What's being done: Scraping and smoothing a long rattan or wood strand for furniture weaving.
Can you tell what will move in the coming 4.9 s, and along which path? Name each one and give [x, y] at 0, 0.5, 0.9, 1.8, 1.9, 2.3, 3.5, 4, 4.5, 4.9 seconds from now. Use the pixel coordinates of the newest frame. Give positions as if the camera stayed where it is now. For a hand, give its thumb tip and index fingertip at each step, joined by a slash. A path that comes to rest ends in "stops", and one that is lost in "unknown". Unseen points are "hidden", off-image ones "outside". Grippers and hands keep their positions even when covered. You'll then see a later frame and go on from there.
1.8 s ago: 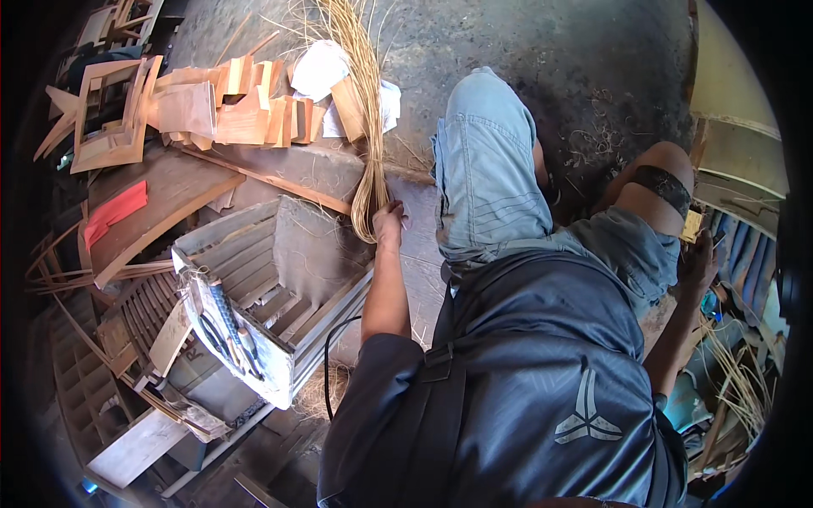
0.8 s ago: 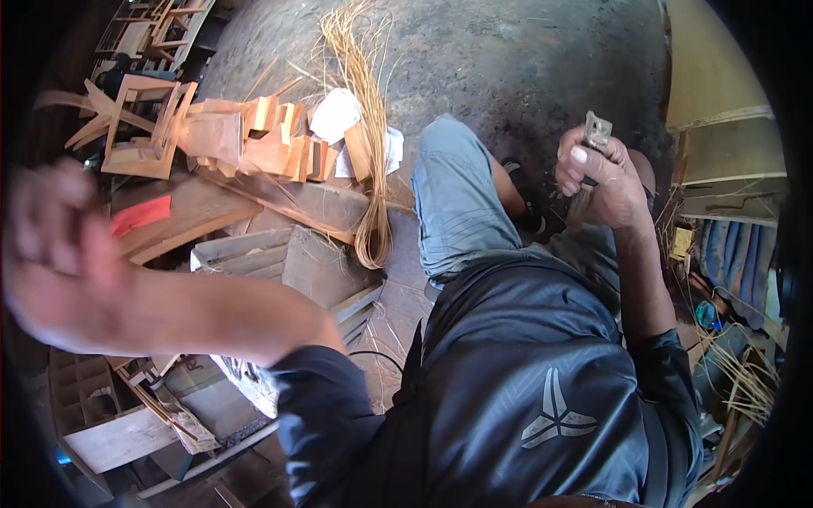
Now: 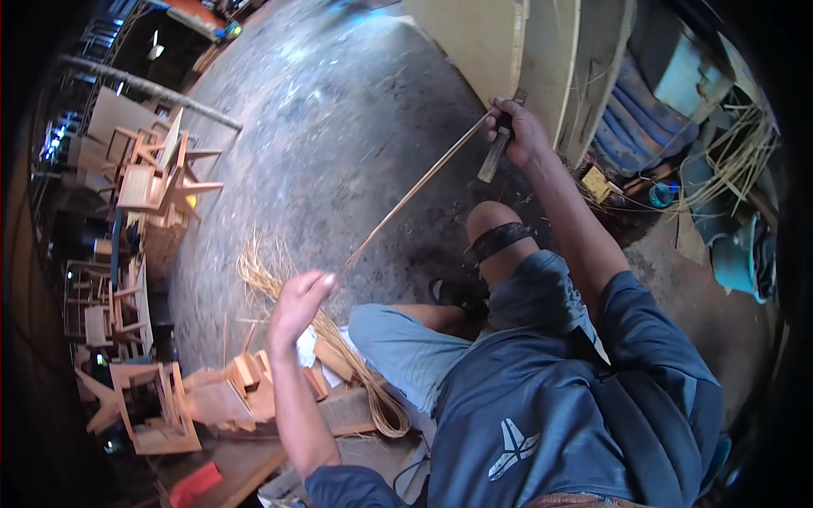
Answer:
wooden-handled scraping knife: [502, 136] [515, 129] [554, 142] [528, 172] [579, 152] [611, 132] [504, 244] [512, 228] [504, 234] [509, 246]
long thin rattan strand: [413, 190] [390, 208] [407, 178] [478, 209] [482, 203] [474, 186] [493, 229] [471, 290] [494, 207] [459, 291]
left hand: [330, 280]/[333, 292] [237, 366]/[237, 370] [294, 299]/[295, 296] [426, 267]/[429, 269] [384, 288]/[387, 288] [403, 305]/[407, 307] [469, 292]/[467, 307] [396, 431]/[396, 442] [483, 243]/[485, 258] [407, 408]/[401, 419]
right hand: [498, 98]/[493, 102] [509, 100]/[507, 103] [539, 123]/[544, 134] [518, 161]/[518, 171] [569, 120]/[566, 133] [592, 101]/[598, 103] [501, 246]/[511, 244] [510, 228]/[519, 225] [504, 236]/[511, 226] [499, 244]/[510, 245]

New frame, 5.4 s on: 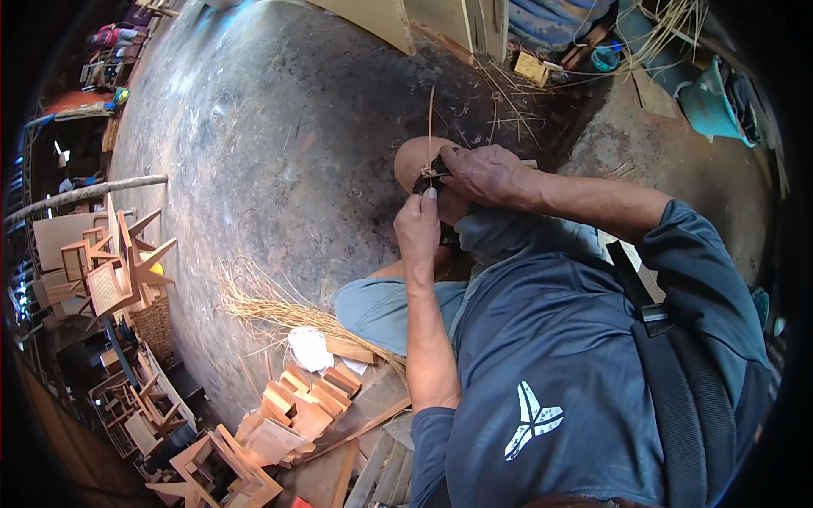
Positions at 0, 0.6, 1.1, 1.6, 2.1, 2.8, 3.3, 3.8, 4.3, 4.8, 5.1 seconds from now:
wooden-handled scraping knife: [460, 174] [464, 164] [461, 168] [461, 151] [502, 95] [471, 166] [453, 186] [455, 181] [460, 115] [462, 169] [457, 173]
long thin rattan strand: [429, 159] [442, 246] [435, 176] [455, 238] [379, 140] [444, 203] [427, 183] [433, 238] [414, 225] [444, 214] [437, 230]
left hand: [429, 195]/[429, 209] [439, 381]/[435, 390] [437, 222]/[434, 237] [438, 379]/[443, 394] [405, 265]/[420, 276] [435, 298]/[435, 316] [420, 222]/[416, 234] [428, 335]/[431, 354] [411, 314]/[422, 331] [444, 291]/[443, 301] [432, 310]/[429, 319]
right hand: [450, 174]/[456, 170] [452, 175]/[459, 161] [451, 175]/[461, 164] [452, 154]/[464, 147] [483, 92]/[485, 82] [466, 171]/[470, 168] [448, 194]/[460, 190] [447, 189]/[455, 173] [446, 119]/[458, 122] [450, 177]/[465, 165] [447, 179]/[461, 170]

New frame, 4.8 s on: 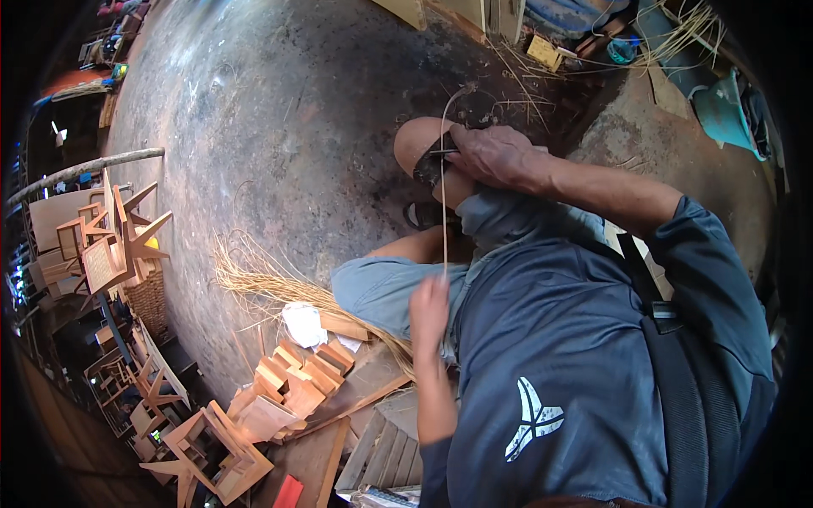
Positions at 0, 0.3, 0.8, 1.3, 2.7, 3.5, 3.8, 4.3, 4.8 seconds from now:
wooden-handled scraping knife: [464, 151] [458, 156] [459, 156] [458, 122] [472, 161] [505, 124] [465, 225] [482, 193] [489, 241]
long thin rattan strand: [443, 197] [436, 214] [438, 177] [431, 212] [439, 189] [415, 203] [438, 194] [451, 229] [449, 203]
left hand: [441, 277]/[440, 287] [429, 297]/[426, 305] [435, 247]/[434, 265] [424, 307]/[436, 324] [440, 204]/[443, 228] [419, 237]/[427, 234] [437, 224]/[447, 226] [447, 274]/[451, 273] [448, 246]/[456, 250]
right hand: [451, 159]/[466, 147] [448, 161]/[463, 152] [449, 162]/[460, 151] [452, 128]/[464, 124] [458, 166]/[460, 147] [483, 126]/[486, 130] [441, 234]/[445, 225] [451, 194]/[458, 192] [449, 226]/[452, 227]

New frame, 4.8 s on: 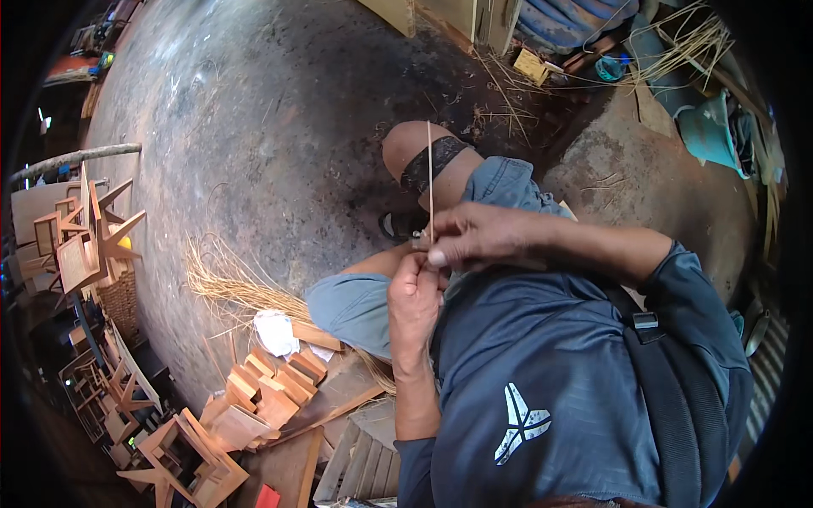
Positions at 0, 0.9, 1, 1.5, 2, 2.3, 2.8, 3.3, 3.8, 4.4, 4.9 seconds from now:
wooden-handled scraping knife: [473, 258] [478, 271] [479, 270] [487, 255] [489, 246] [493, 215] [534, 87] [354, 263] [393, 220] [355, 24] [464, 123]
long thin rattan strand: [432, 216] [422, 218] [425, 219] [437, 218] [434, 223] [434, 226] [357, 320] [241, 344] [359, 252] [299, 196] [371, 181]
left hand: [429, 261]/[437, 264] [429, 270]/[441, 274] [433, 273]/[445, 277] [432, 288]/[443, 293] [432, 302]/[439, 308] [421, 326]/[429, 331] [346, 365]/[353, 371] [269, 318]/[262, 305] [372, 287]/[367, 275] [316, 381]/[318, 378] [379, 222]/[381, 215]
right hand: [433, 242]/[435, 241] [434, 277]/[441, 270] [434, 274]/[442, 268] [441, 260]/[447, 255] [439, 250]/[445, 251] [442, 211]/[446, 215] [486, 54]/[487, 68] [294, 240]/[303, 262] [350, 213]/[359, 220] outside/[323, 0] [419, 112]/[434, 130]

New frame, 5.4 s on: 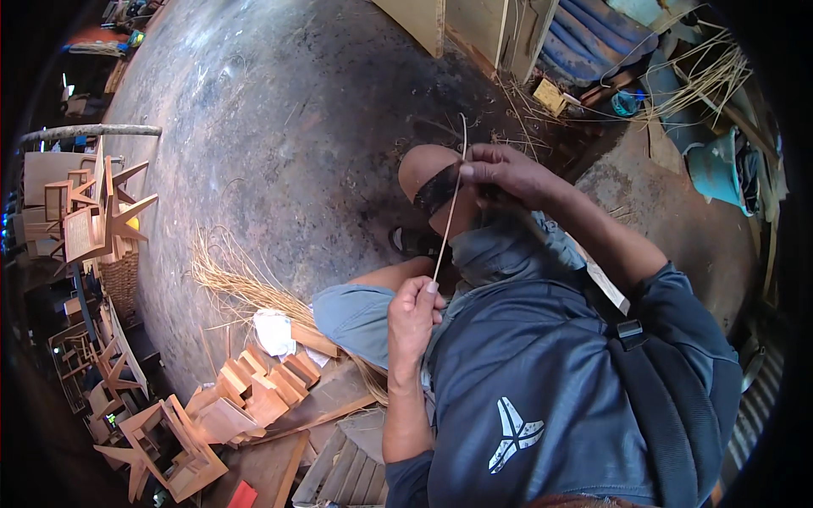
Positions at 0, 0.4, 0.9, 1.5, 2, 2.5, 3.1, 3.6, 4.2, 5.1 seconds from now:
wooden-handled scraping knife: [506, 203] [506, 252] [492, 270] [480, 304] [511, 224] [483, 288] [500, 267] [488, 297] [483, 298] [485, 269]
long thin rattan strand: [448, 222] [428, 221] [447, 239] [437, 238] [443, 255] [439, 244] [428, 236] [446, 233] [441, 245] [435, 256]
left hand: [436, 277]/[440, 281] [426, 279]/[433, 284] [429, 315]/[430, 316] [428, 304]/[432, 304] [405, 358]/[405, 357] [427, 309]/[430, 310] [417, 318]/[419, 319] [439, 298]/[443, 297] [430, 316]/[433, 315] [419, 343]/[420, 342]
right hand: [459, 179]/[459, 185] [452, 232]/[447, 234] [445, 263]/[453, 264] [434, 305]/[435, 295] [464, 192]/[468, 198] [435, 281]/[443, 284] [449, 254]/[450, 253] [440, 295]/[442, 289] [438, 307]/[440, 303] [435, 272]/[442, 273]

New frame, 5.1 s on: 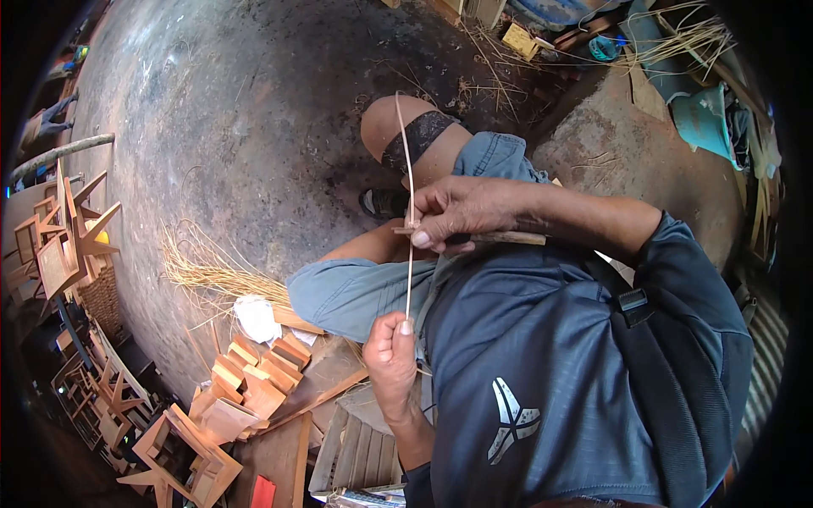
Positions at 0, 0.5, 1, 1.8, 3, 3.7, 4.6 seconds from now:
wooden-handled scraping knife: [473, 235] [479, 156] [461, 180] [482, 121] [454, 91] [434, 150] [424, 156]
long thin rattan strand: [412, 222] [407, 224] [413, 141] [388, 205] [396, 195] [405, 213] [398, 171]
left hand: [408, 322]/[408, 320] [372, 381]/[374, 380] [405, 188]/[403, 189] [388, 289]/[394, 291] [403, 282]/[411, 285] [405, 326]/[412, 327] [402, 224]/[400, 241]
right hand: [415, 245]/[423, 244] [423, 147]/[429, 150] [411, 166]/[420, 166] [436, 107]/[430, 108] [430, 93]/[436, 81] [429, 150]/[424, 136] [415, 167]/[425, 146]

